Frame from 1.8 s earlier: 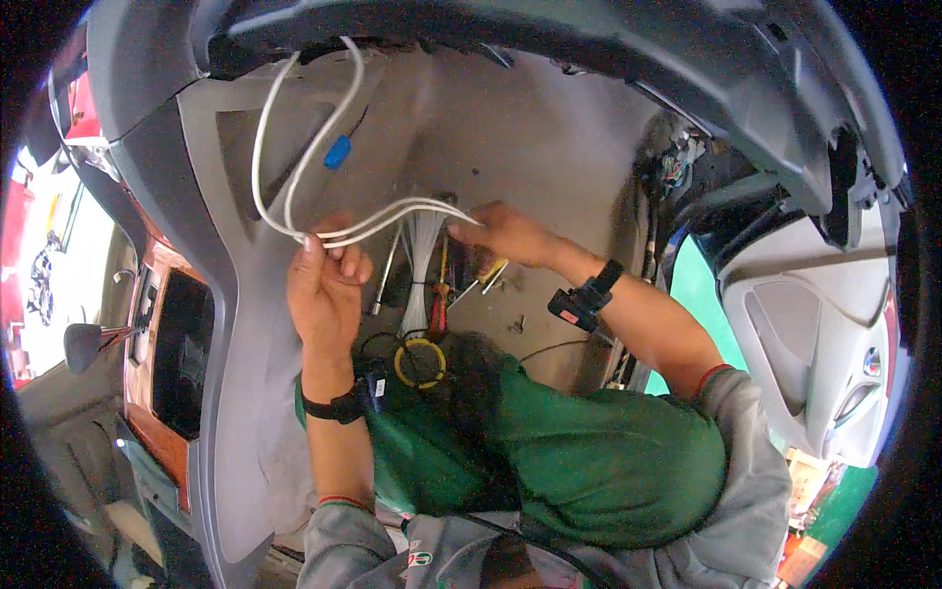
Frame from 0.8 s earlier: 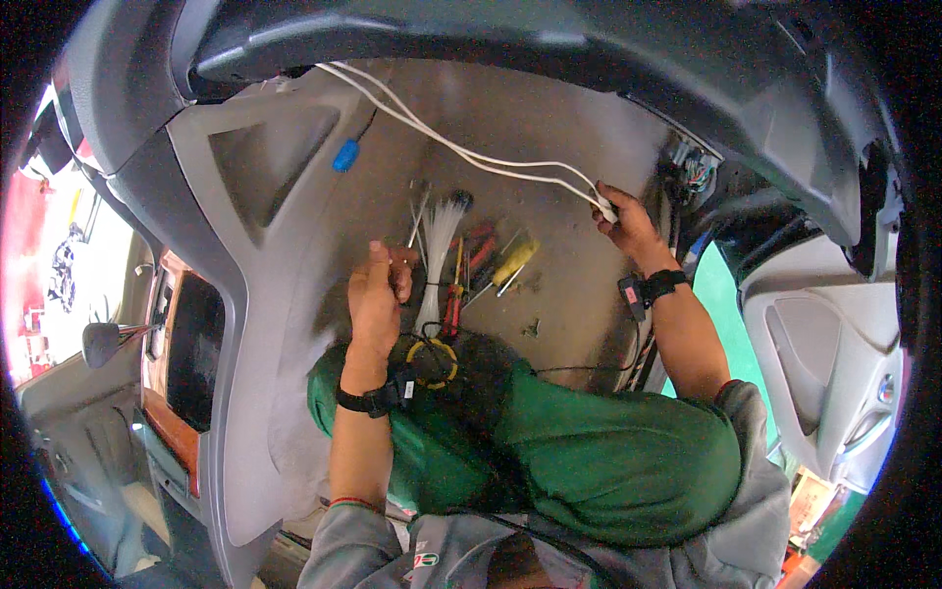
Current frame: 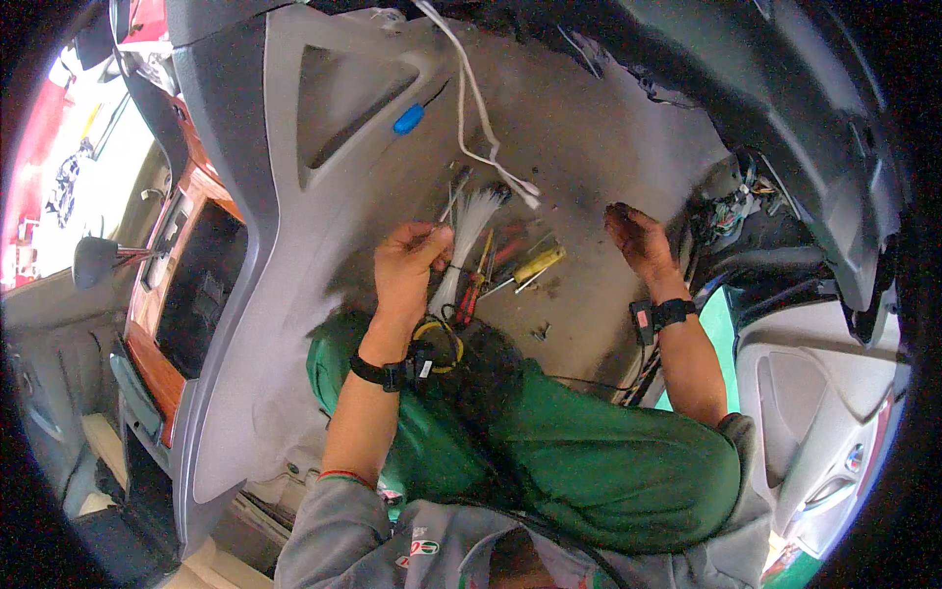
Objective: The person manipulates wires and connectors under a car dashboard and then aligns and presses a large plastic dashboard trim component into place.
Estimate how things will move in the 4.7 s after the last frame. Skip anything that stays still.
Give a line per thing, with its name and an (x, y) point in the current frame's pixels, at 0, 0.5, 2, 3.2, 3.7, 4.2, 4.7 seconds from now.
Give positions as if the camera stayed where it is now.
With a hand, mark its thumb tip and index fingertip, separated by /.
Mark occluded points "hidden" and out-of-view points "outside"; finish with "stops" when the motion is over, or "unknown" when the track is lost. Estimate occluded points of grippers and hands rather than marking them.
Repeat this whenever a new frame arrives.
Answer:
blue connector on thin black wire: (409, 118) (409, 118) (409, 118) (457, 116) (429, 85) (412, 85) (406, 88)
left hand: (444, 227)/(444, 237) (491, 259)/(493, 258) (471, 265)/(479, 244) (431, 233)/(437, 225) (438, 238)/(443, 230) (442, 236)/(448, 227) (445, 233)/(450, 224)
right hand: (629, 209)/(619, 202) (527, 243)/(506, 252) (704, 358)/(712, 368) (461, 116)/(465, 102) (460, 98)/(445, 101) (431, 105)/(442, 93) (440, 125)/(446, 111)

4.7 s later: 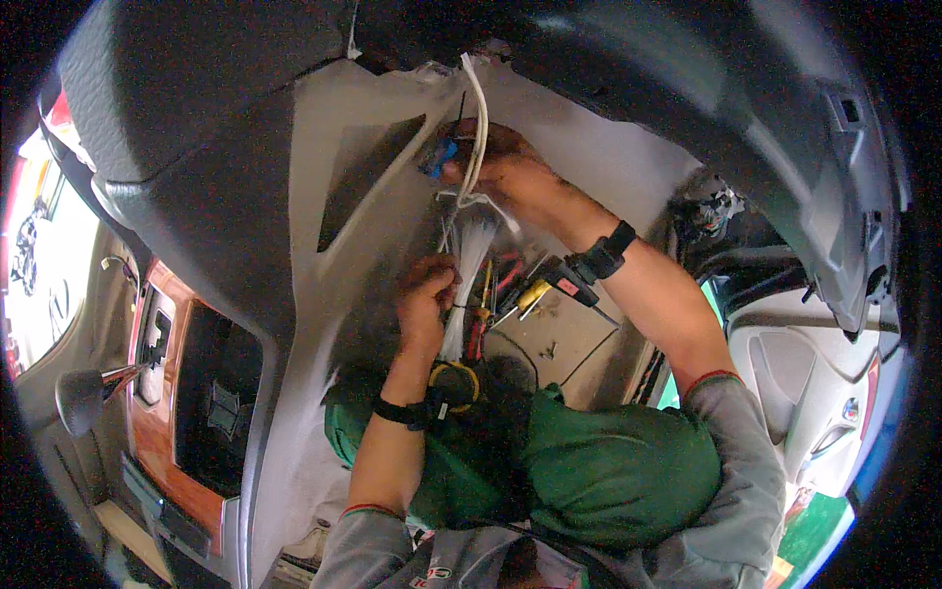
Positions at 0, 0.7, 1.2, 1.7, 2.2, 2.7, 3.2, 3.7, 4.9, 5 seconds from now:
blue connector on thin black wire: (442, 156) (462, 163) (472, 170) (470, 166) (474, 167) (495, 174) (531, 140) (544, 138) (420, 156) (418, 157)
left hand: (447, 274)/(449, 263) (452, 189)/(437, 173) (481, 198)/(461, 176) (473, 195)/(464, 177) (486, 202)/(475, 194) (457, 194)/(453, 196) (462, 207)/(458, 210) (460, 212)/(455, 212) stops
right hand: (445, 170)/(442, 148) (481, 178)/(454, 152) (503, 164)/(485, 156) (496, 170)/(481, 162) (501, 172)/(481, 164) (496, 153)/(483, 153) (533, 124)/(519, 123) (550, 119)/(530, 122) (434, 143)/(439, 135) (433, 144)/(438, 138)

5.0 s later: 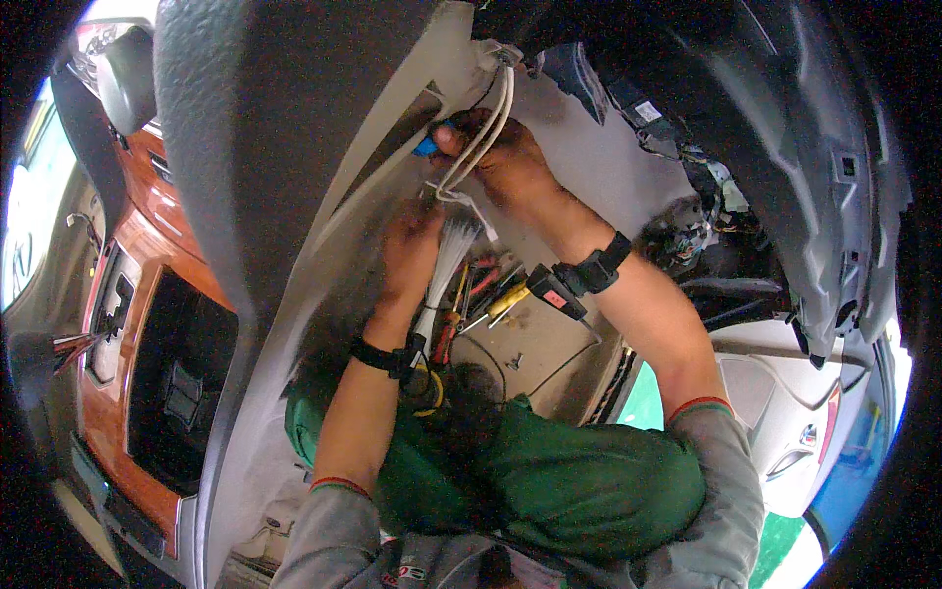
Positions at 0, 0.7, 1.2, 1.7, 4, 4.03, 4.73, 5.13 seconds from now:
blue connector on thin black wire: (427, 146) (430, 142) (433, 145) (400, 130) (459, 92) (459, 92) (441, 101) (458, 166)
left hand: (440, 210)/(438, 210) (435, 210)/(432, 221) (441, 214)/(435, 219) (442, 220)/(434, 221) (504, 186)/(449, 113) (506, 185)/(451, 111) (470, 148)/(423, 99) (452, 191)/(434, 178)
right hand: (440, 137)/(441, 132) (452, 140)/(441, 145) (452, 141)/(440, 143) (408, 114)/(417, 110) (518, 128)/(492, 115) (517, 129)/(492, 116) (489, 134)/(478, 115) (466, 133)/(450, 132)

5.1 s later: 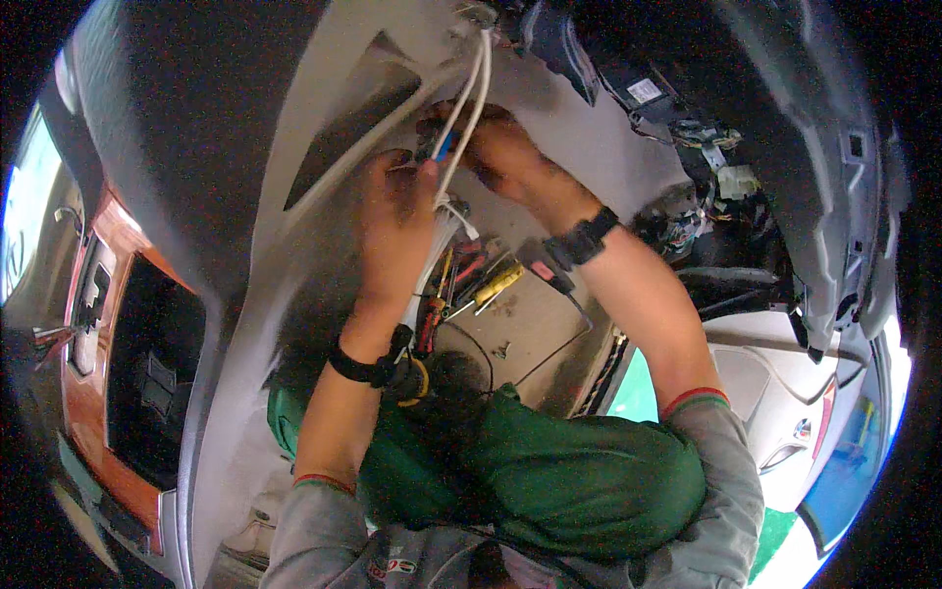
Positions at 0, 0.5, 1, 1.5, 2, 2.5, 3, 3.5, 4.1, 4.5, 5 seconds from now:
pair of white cables: (453, 144) (453, 144) (453, 144) (453, 144) (453, 144) (453, 144) (498, 167) (602, 355) (728, 454) (701, 454) (429, 298)
blue connector on thin black wire: (443, 146) (436, 144) (428, 141) (419, 138) (413, 129) (409, 127) (430, 135) stops
bundle of white zip ties: (431, 265) (431, 265) (431, 265) (431, 265) (431, 265) (431, 265) (450, 272) (472, 279) (496, 341) (580, 343) (580, 343)
left hand: (437, 172)/(419, 158) (405, 183)/(407, 172) (388, 180)/(384, 169) (401, 177)/(397, 168) (392, 177)/(395, 170) (395, 183)/(405, 181) (470, 249)/(471, 225) (507, 348)/(517, 332) (525, 472)/(551, 435) (452, 411)/(502, 370) (429, 316)/(426, 292)
right hand: (453, 113)/(437, 113) (452, 88)/(449, 82) (414, 136)/(412, 130) (412, 140)/(411, 142) (418, 119)/(401, 134) (415, 134)/(409, 161) (487, 260)/(480, 239) (478, 349)/(478, 305) (483, 371)/(486, 339) (567, 305)/(577, 285) (468, 357)/(465, 343)

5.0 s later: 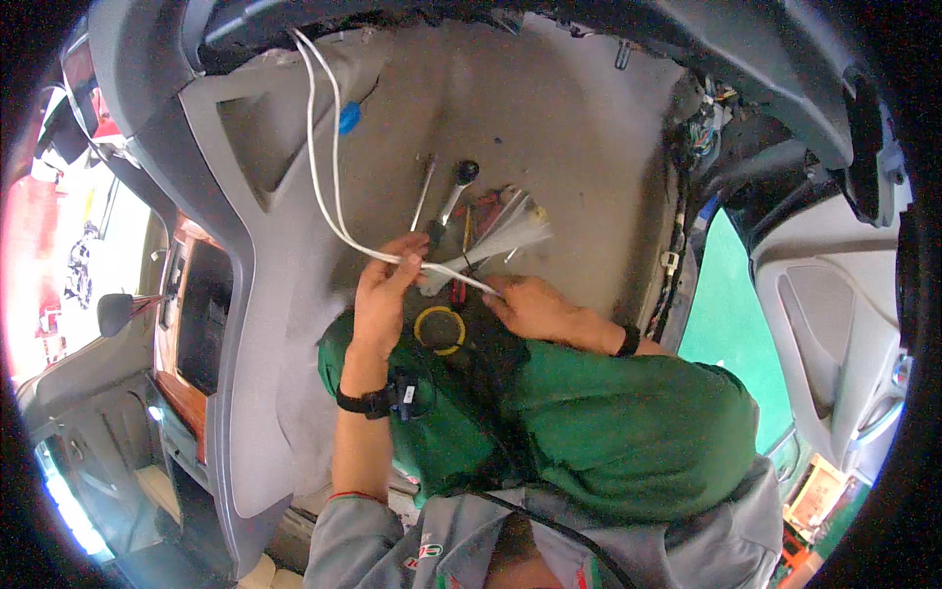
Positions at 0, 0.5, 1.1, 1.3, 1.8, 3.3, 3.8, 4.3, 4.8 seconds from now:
pair of white cables: (339, 221) (348, 225) (365, 196) (378, 180) (382, 178) (356, 187) (351, 166) (363, 157) (337, 194)
left hand: (416, 258)/(420, 241) (448, 255)/(459, 255) (460, 240)/(472, 249) (457, 240)/(475, 241) (465, 251)/(478, 251) (414, 224)/(439, 222) (397, 223)/(416, 223) (430, 234)/(447, 225) (378, 225)/(383, 213)
right hand: (488, 302)/(490, 291) (498, 299)/(487, 278) (500, 306)/(501, 292) (503, 292)/(504, 277) (498, 302)/(507, 279) (510, 282)/(508, 251) (516, 316)/(515, 300) (515, 301)/(518, 289) (515, 306)/(513, 288)

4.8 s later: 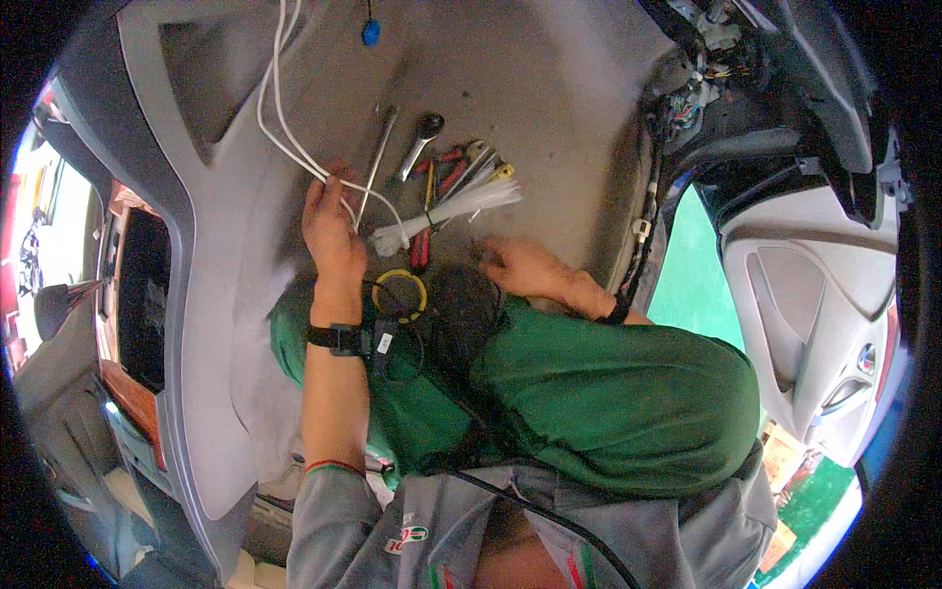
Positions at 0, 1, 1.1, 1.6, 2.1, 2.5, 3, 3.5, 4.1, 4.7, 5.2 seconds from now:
pair of white cables: (289, 144) (317, 121) stops
left hand: (331, 181)/(336, 168) (327, 187)/(336, 175) (328, 189)/(336, 177) (239, 270)/(207, 245) (202, 360)/(181, 366) (195, 362)/(176, 374) (199, 356)/(182, 369) (202, 352)/(184, 353) (201, 348)/(184, 350) (196, 321)/(179, 324) (193, 322)/(174, 327)
right hand: (481, 268)/(478, 249) (509, 272)/(506, 250) (514, 264)/(510, 247) (537, 245)/(533, 230) (553, 242)/(548, 228) (540, 237)/(539, 211) (489, 295)/(500, 279) (593, 445)/(588, 451) (536, 397)/(541, 387) outside (256, 578)/(274, 573)

